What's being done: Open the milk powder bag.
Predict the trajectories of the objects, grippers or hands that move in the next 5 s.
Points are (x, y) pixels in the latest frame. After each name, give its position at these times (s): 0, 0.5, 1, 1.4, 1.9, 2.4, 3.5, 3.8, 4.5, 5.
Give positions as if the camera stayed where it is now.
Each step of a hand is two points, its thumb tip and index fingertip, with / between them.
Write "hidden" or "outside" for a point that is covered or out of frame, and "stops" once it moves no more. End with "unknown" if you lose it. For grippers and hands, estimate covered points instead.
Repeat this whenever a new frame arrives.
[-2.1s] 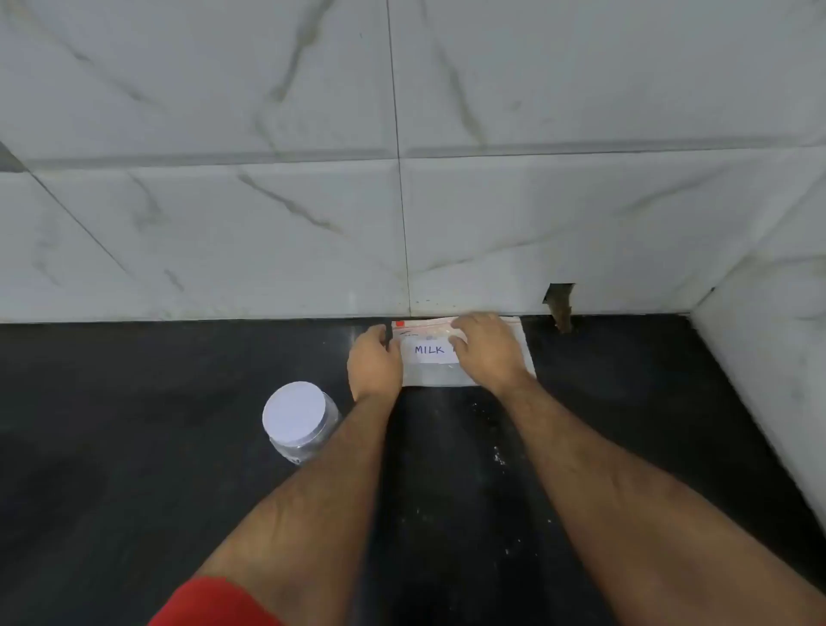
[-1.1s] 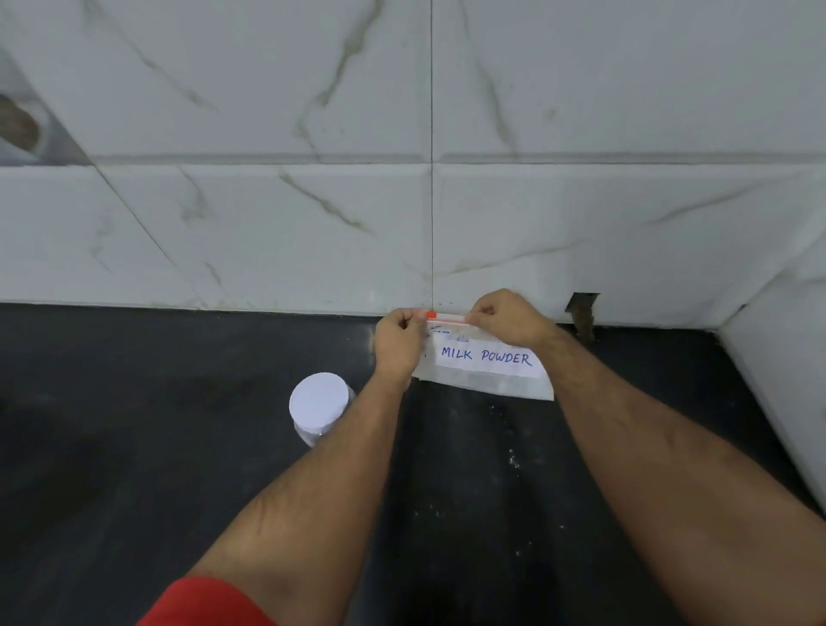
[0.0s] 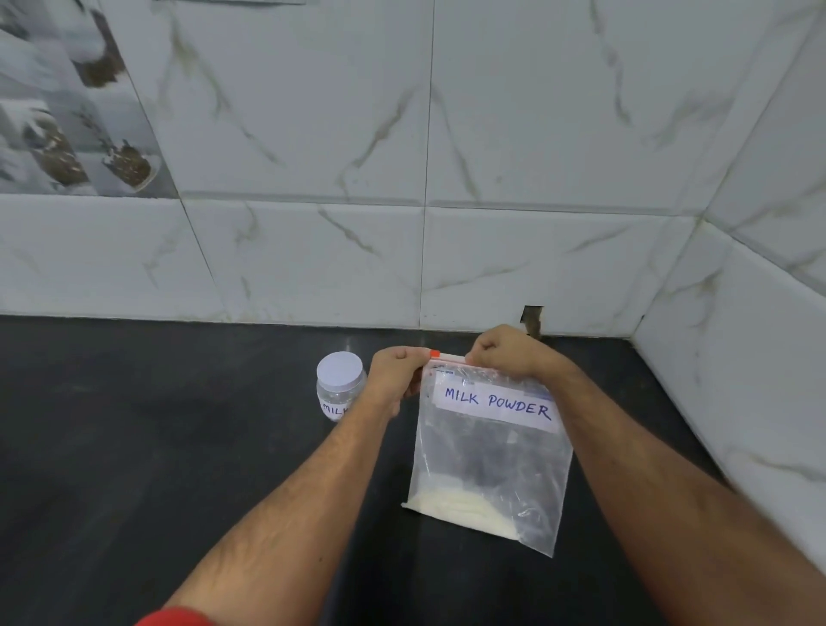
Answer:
clear zip bag of milk powder: (488, 452) (485, 452) (487, 450) (488, 449) (484, 445) (474, 433) (458, 345) (477, 370) (479, 386) (462, 381)
left hand: (429, 355)/(435, 357) (437, 348)/(441, 355) (426, 348)/(432, 355) (424, 348)/(429, 355) (419, 343)/(423, 353) (404, 339)/(406, 352) (380, 278)/(374, 288) (434, 310)/(431, 350) (452, 329)/(444, 340) (441, 324)/(434, 332)
right hand: (465, 359)/(473, 370) (438, 346)/(441, 355) (443, 346)/(443, 357) (462, 349)/(461, 360) (487, 354)/(484, 365) (522, 353)/(520, 365) (520, 316)/(523, 326) (505, 346)/(504, 354) (464, 339)/(489, 340) (468, 333)/(484, 334)

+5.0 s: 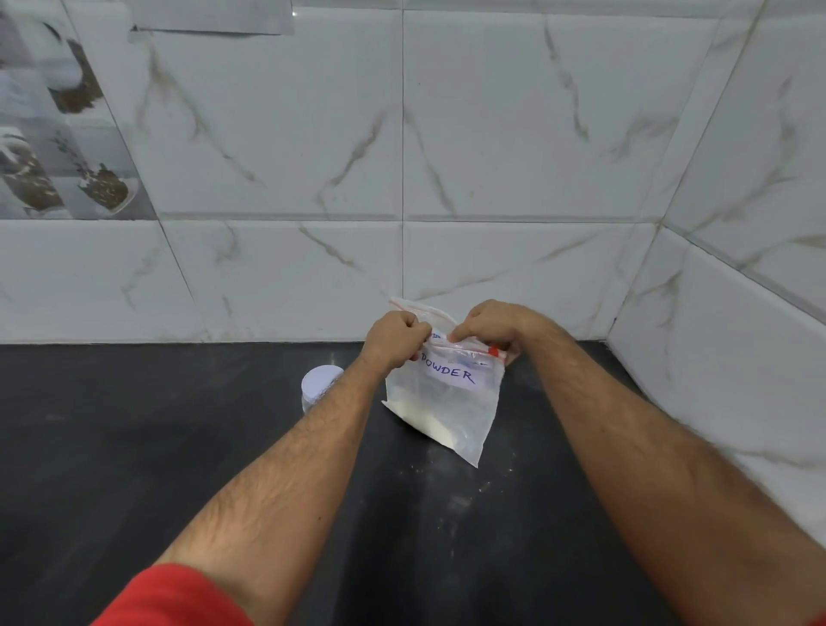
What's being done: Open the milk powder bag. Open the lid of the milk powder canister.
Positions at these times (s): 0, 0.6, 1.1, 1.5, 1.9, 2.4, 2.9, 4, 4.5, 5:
clear zip bag of milk powder: (445, 387) (438, 369) (451, 351) (455, 355) (462, 358) (453, 363) stops
small clear labelled jar: (319, 403) (319, 403) (319, 403) (319, 403) (319, 403) (319, 403) (319, 403) (341, 396) (340, 425) (345, 419)
round white jar lid: (323, 383) (323, 383) (323, 383) (323, 383) (323, 383) (323, 383) (323, 383) (329, 362) (335, 380) (335, 378)
left hand: (422, 332)/(416, 340) (395, 324)/(385, 336) (399, 303)/(393, 318) (421, 318)/(412, 330) (442, 315)/(426, 338) (409, 321)/(404, 333) (306, 369)/(302, 366) (311, 365)/(312, 392) (345, 375)/(340, 353) (352, 365)/(326, 349)
right hand: (449, 340)/(465, 341) (489, 328)/(481, 338) (501, 302)/(492, 306) (491, 316)/(485, 315) (481, 309)/(485, 306) (448, 288)/(451, 277) (372, 362)/(363, 355) (327, 411)/(348, 378) (328, 434)/(337, 414) (320, 437)/(355, 393)

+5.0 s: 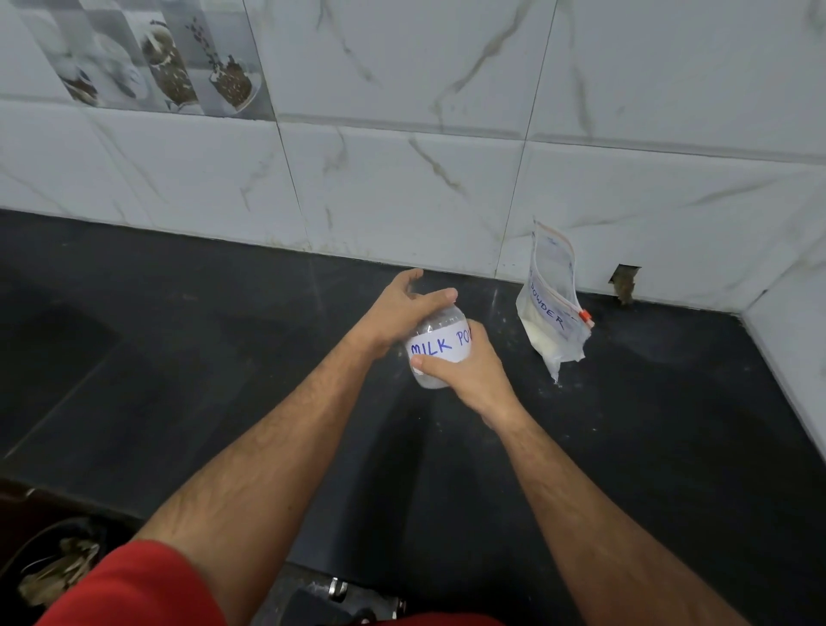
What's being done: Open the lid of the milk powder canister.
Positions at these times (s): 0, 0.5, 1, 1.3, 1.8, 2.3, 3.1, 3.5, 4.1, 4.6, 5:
small clear labelled jar: (438, 345) (444, 357) (451, 355) (457, 353) (457, 352) (445, 360) (453, 368) (461, 359) (440, 374) (440, 378) (421, 369)
round white jar lid: (431, 303) (436, 314) (444, 314) (449, 311) (450, 312) (438, 314) (444, 332) (394, 338) (354, 381) stops
left hand: (453, 293)/(425, 273) (445, 314)/(425, 282) (451, 313)/(428, 276) (453, 306)/(434, 281) (460, 303)/(447, 277) (463, 313)/(458, 294) (474, 339)/(449, 326) (401, 303)/(411, 329) (348, 380)/(346, 371) (358, 375)/(345, 357) (392, 380)/(402, 354)
right hand: (413, 357)/(450, 322) (428, 369)/(453, 335) (432, 375)/(463, 327) (435, 368)/(471, 323) (435, 370)/(471, 322) (423, 381)/(457, 331) (430, 397)/(471, 347) (439, 390)/(478, 346) (422, 403)/(456, 357) (422, 408)/(455, 363) (403, 398)/(441, 357)

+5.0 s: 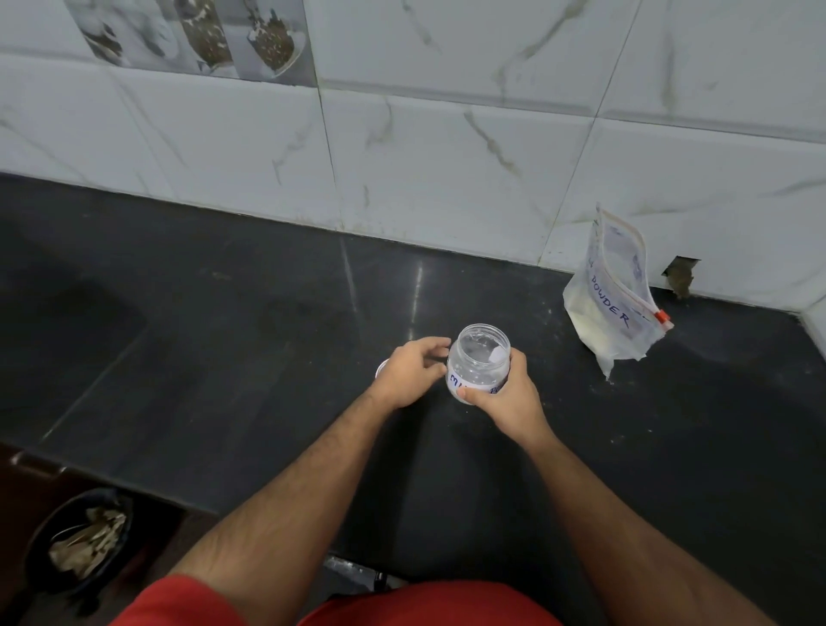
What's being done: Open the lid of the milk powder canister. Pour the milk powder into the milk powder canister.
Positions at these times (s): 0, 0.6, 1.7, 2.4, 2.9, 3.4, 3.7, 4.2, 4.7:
clear zip bag of milk powder: (614, 297) (614, 297) (616, 302) (625, 306) (635, 305) (661, 342) (644, 343) (633, 350) (637, 312)
small clear labelled jar: (479, 364) (462, 360) (509, 367) stops
left hand: (444, 373)/(452, 346) (421, 364)/(427, 337) (598, 256)/(590, 262) (603, 258)/(601, 251) (591, 243)/(595, 248) (685, 344)/(625, 242) (669, 327)/(618, 231) (641, 311)/(608, 301) (666, 249)/(649, 257)
right hand: (457, 392)/(494, 350) (458, 402)/(497, 338) (642, 255)/(662, 261) (693, 257)/(683, 264) (724, 249)/(715, 256) (719, 260)/(694, 264) (718, 272)/(701, 275) (715, 278)/(696, 287) (783, 259)/(755, 273)

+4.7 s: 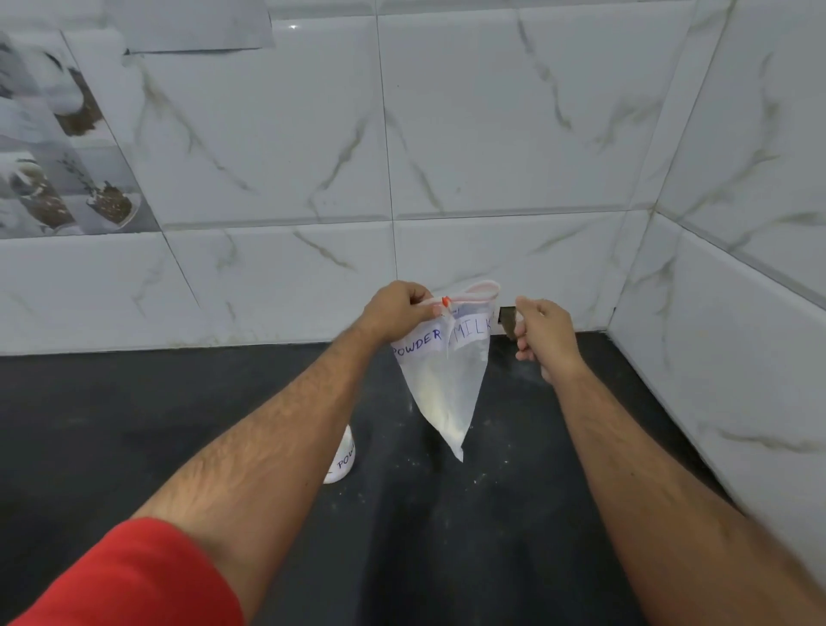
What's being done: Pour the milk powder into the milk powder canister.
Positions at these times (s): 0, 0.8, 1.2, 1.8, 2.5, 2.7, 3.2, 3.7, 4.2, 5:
clear zip bag of milk powder: (447, 361) (400, 343) (397, 339) (392, 343) (399, 347) (405, 350) (405, 356) (415, 314) (393, 322) (357, 352)
left hand: (440, 309)/(428, 318) (346, 278)/(356, 271) (332, 305)/(338, 295) (320, 317)/(331, 324) (324, 344)/(335, 329) (331, 338)/(340, 325) (384, 302)/(388, 311) (408, 269)/(409, 282) (359, 317)/(342, 324) (307, 397)/(303, 394)
right hand: (522, 299)/(514, 313) (457, 330)/(441, 330) (448, 311)/(450, 316) (433, 294)/(433, 296) (442, 300)/(442, 299) (454, 306)/(456, 305) (476, 334)/(473, 337) (434, 369)/(389, 404) (469, 347)/(429, 337) (420, 311)/(418, 315)

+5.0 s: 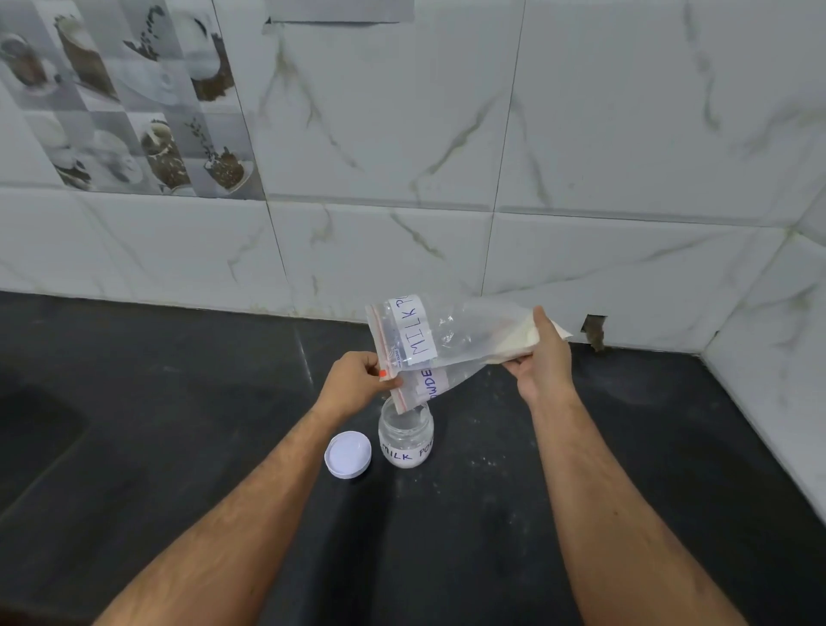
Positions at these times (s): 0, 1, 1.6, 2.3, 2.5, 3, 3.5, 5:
clear zip bag of milk powder: (454, 343) (426, 353) (422, 354) (418, 356) (409, 358) (403, 355) (396, 350) (387, 343)
left hand: (400, 381)/(395, 378) (394, 409)/(386, 402) (393, 413)/(385, 400) (394, 413)/(386, 402) (396, 415)/(387, 404) (393, 419)/(391, 397) (392, 409)/(381, 416) (390, 402)/(389, 404)
right hand: (528, 310)/(520, 314) (484, 294)/(477, 302) (500, 273)/(474, 290) (489, 292)/(462, 307) (486, 285)/(452, 296) (550, 309)/(470, 303) (429, 338)/(419, 338) (453, 319)/(405, 331)

